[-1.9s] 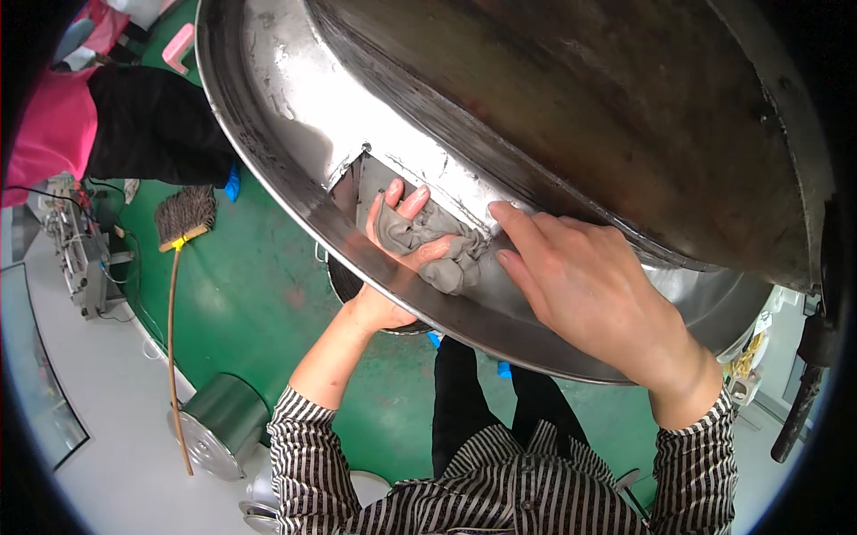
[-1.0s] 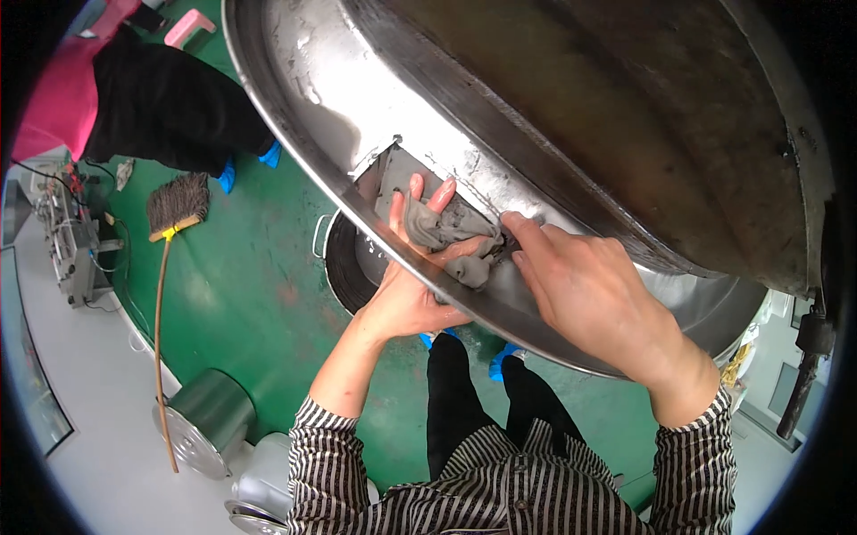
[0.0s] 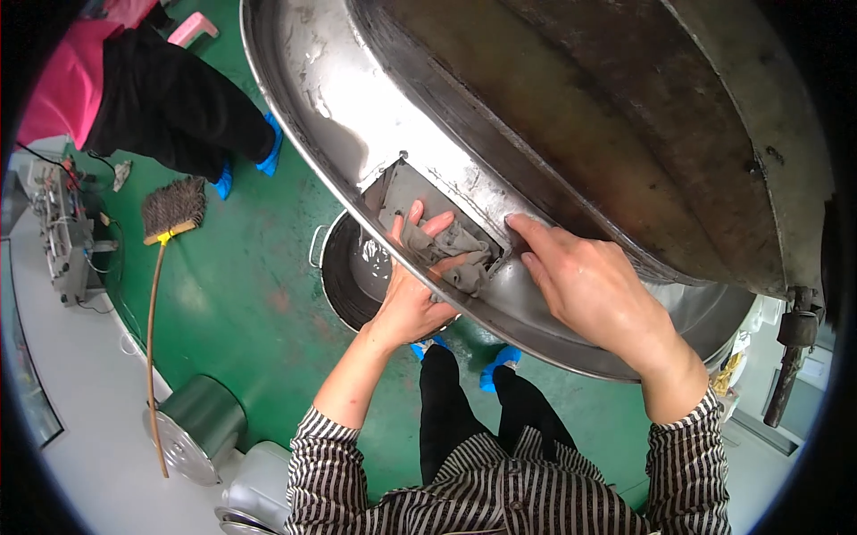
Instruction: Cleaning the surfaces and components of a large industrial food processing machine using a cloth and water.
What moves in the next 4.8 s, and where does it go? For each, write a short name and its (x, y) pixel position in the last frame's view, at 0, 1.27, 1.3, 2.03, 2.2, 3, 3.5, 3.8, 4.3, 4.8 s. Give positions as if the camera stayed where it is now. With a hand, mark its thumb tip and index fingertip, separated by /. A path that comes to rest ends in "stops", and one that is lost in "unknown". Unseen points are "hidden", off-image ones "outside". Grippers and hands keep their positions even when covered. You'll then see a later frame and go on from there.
grey cleaning cloth: (445, 246) (445, 255) (445, 259) (452, 270) (448, 278) (437, 291) (441, 312) (411, 292) (405, 277) (420, 378)
left hand: (471, 300)/(475, 257) (455, 294)/(468, 241) (454, 294)/(468, 241) (447, 313)/(469, 267) (438, 313)/(461, 274) (436, 320)/(450, 270) (444, 343)/(463, 308) (441, 317)/(422, 279) (422, 305)/(412, 263) (428, 386)/(410, 342)
right hand: (538, 258)/(528, 221) (510, 267)/(493, 227) (509, 266)/(493, 226) (532, 275)/(516, 230) (533, 274)/(516, 229) (531, 278)/(517, 234) (530, 280)/(511, 238) (528, 283)/(509, 243) (520, 276)/(501, 241) (557, 353)/(545, 301)

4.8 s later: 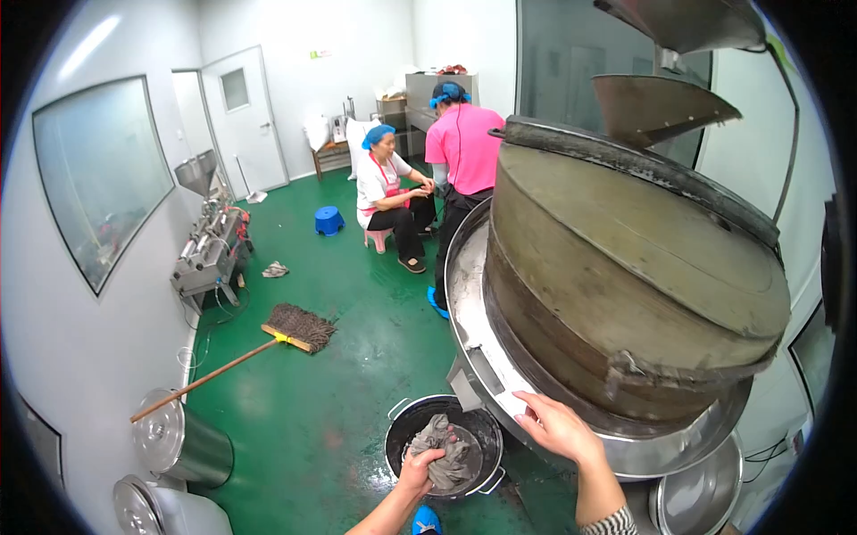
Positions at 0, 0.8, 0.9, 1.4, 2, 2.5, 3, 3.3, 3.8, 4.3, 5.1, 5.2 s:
grey cleaning cloth: (442, 451) (691, 495) (682, 488) (663, 488) (693, 463) (680, 479) (694, 489) (668, 478) (656, 505) (636, 496) (660, 495) (666, 496)
left hand: (445, 454)/(448, 428) (689, 475)/(686, 469) (675, 463)/(671, 460) (661, 469)/(659, 453) (681, 454)/(677, 441) (679, 455)/(678, 446) (683, 477)/(686, 474) (675, 475)/(679, 480) (672, 474)/(668, 474) (627, 486)/(622, 480) (661, 476)/(656, 488) (666, 483)/(659, 489)
right hand: (522, 424)/(521, 398) (700, 497)/(703, 490) (691, 494)/(694, 487) (656, 493)/(658, 480) (696, 444)/(691, 453) (671, 484)/(684, 469) (701, 469)/(691, 472) (692, 459)/(684, 464) (663, 498)/(672, 483) (641, 516)/(639, 508) (719, 424)/(717, 419) (715, 417)/(714, 411)

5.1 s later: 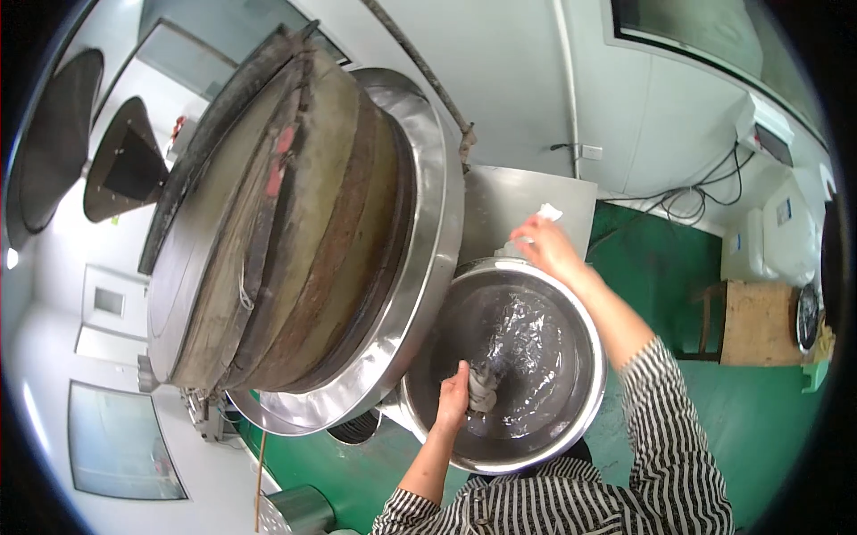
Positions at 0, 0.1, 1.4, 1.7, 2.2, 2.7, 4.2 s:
white paper towel: (548, 214) (540, 225) (316, 481) (286, 478) (288, 494) (280, 469) (316, 459)
left hand: (467, 366)/(480, 375) (478, 372)/(484, 375) (369, 467)/(364, 455) (349, 482)/(338, 470) (286, 495)/(287, 488) (270, 476)/(274, 463) (287, 477)/(291, 468)
right hand: (522, 254)/(519, 246) (530, 232)/(525, 224) (316, 484)/(316, 477) (295, 487)/(287, 480) (276, 481)/(278, 475) (274, 458)/(271, 445) (324, 455)/(323, 441)

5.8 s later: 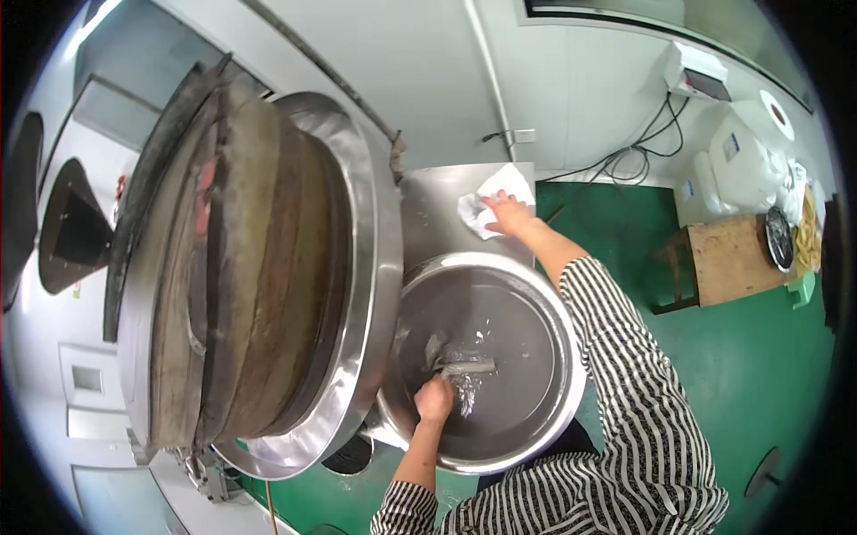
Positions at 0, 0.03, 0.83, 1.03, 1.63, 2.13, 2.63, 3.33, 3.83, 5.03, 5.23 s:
grey cleaning cloth: (455, 362) (458, 364) (474, 372) (481, 368) (454, 369) (484, 320) (496, 313) (357, 312) (322, 355) (263, 383) (225, 363)
white paper towel: (499, 195) (498, 196) (481, 174) (434, 190) (419, 240) hidden hidden hidden hidden hidden hidden
left hand: (452, 383)/(446, 381) (453, 383)/(445, 383) (472, 413)/(461, 418) (473, 419)/(462, 422) (441, 370)/(442, 358) (443, 331)/(459, 327) (482, 340)/(481, 329) (313, 427)/(314, 426) (302, 435)/(309, 441) (291, 464)/(285, 460) (290, 463)/(286, 459)
right hand: (493, 228)/(490, 198) (490, 226)/(487, 197) (478, 209)/(468, 197) (433, 225)/(427, 216) (456, 311)/(435, 283) (485, 338)/(469, 310) (482, 318)/(467, 319) (322, 345)/(314, 316) (332, 385)/(315, 397) (268, 408)/(257, 405) (229, 387)/(224, 383)

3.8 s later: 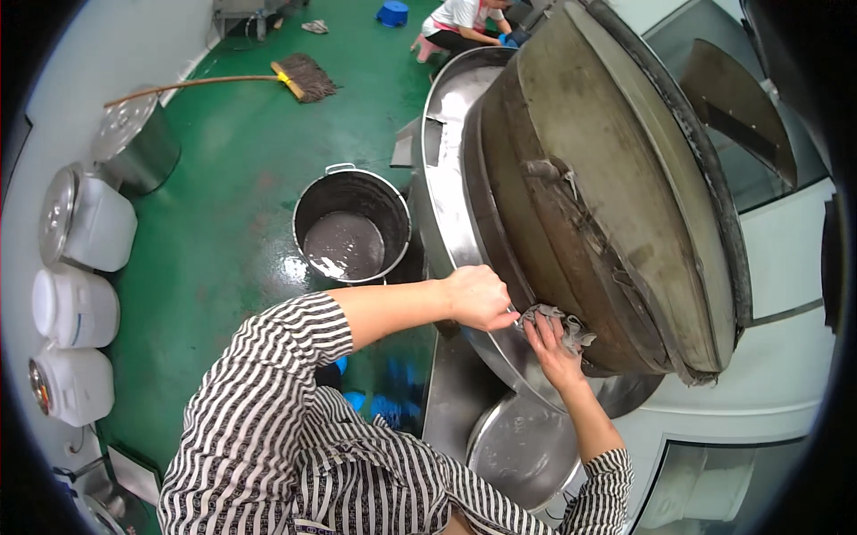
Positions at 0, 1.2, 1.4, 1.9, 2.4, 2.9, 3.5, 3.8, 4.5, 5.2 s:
grey cleaning cloth: (560, 328) (498, 193) (503, 126) (532, 201) (543, 219) (522, 108) (705, 282) (675, 164) (712, 237) (726, 312)
left hand: (509, 317)/(479, 306) (447, 274)/(441, 256) (454, 278)/(447, 261) (449, 280)/(442, 264) (451, 278)/(443, 258) (433, 269)/(441, 251) (448, 233)/(430, 216) (444, 225)/(424, 210) (425, 193)/(412, 185) (417, 195)/(403, 183)
right hand: (540, 341)/(528, 318) (478, 210)/(472, 183) (485, 136)/(486, 125) (521, 219)/(512, 191) (525, 229)/(525, 204) (497, 117)/(505, 97) (701, 288)/(716, 278) (659, 159)/(673, 169) (700, 239)/(704, 243) (720, 306)/(727, 317)

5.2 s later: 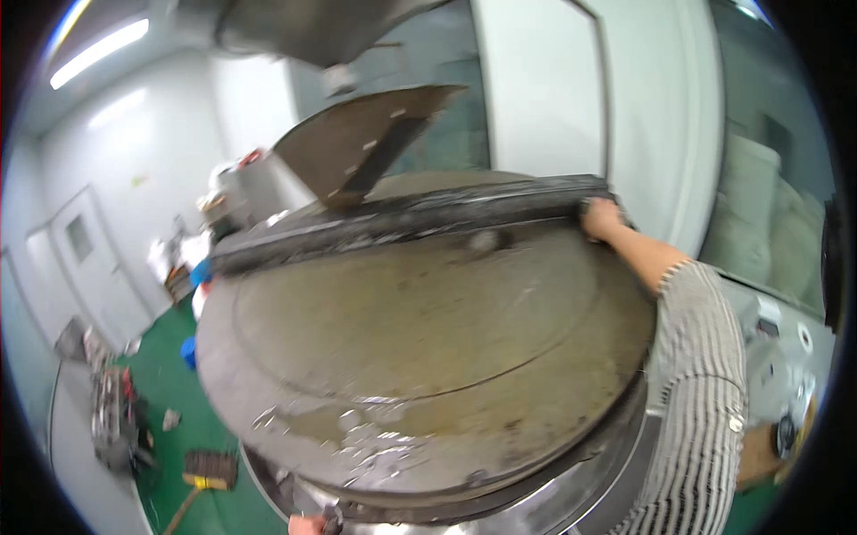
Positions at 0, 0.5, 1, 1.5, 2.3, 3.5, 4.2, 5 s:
grey cleaning cloth: (592, 210) (410, 231) (437, 250) (299, 252) (274, 443) (287, 302) (363, 264) (644, 309)
left hand: (339, 528)/(325, 529) (353, 526)/(337, 528) (345, 525)/(336, 520) (349, 522)/(337, 526) (339, 510)/(328, 516) (338, 512)/(328, 518) (342, 516)/(333, 521) (335, 507)/(326, 513)
right hand: (584, 219)/(598, 208) (394, 247)/(412, 229) (420, 260)/(437, 241) (291, 266)/(305, 247) (289, 481)/(268, 442) (274, 313)/(279, 292) (343, 266)/(347, 249) (620, 322)/(612, 290)

